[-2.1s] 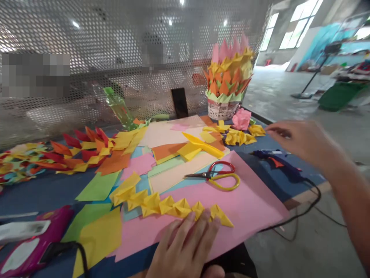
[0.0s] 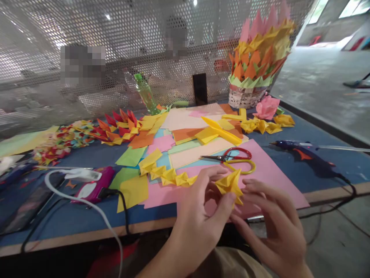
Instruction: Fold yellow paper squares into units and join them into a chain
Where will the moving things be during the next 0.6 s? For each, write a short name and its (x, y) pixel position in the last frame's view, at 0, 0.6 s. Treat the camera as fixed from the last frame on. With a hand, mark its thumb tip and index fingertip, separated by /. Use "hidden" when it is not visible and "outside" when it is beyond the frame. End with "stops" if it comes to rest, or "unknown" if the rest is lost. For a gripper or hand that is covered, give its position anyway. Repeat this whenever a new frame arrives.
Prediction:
folded yellow paper unit: (230, 185) (231, 195)
left hand: (232, 193)/(228, 176) (229, 202)/(233, 185)
right hand: (239, 212)/(246, 198) (244, 204)/(247, 210)

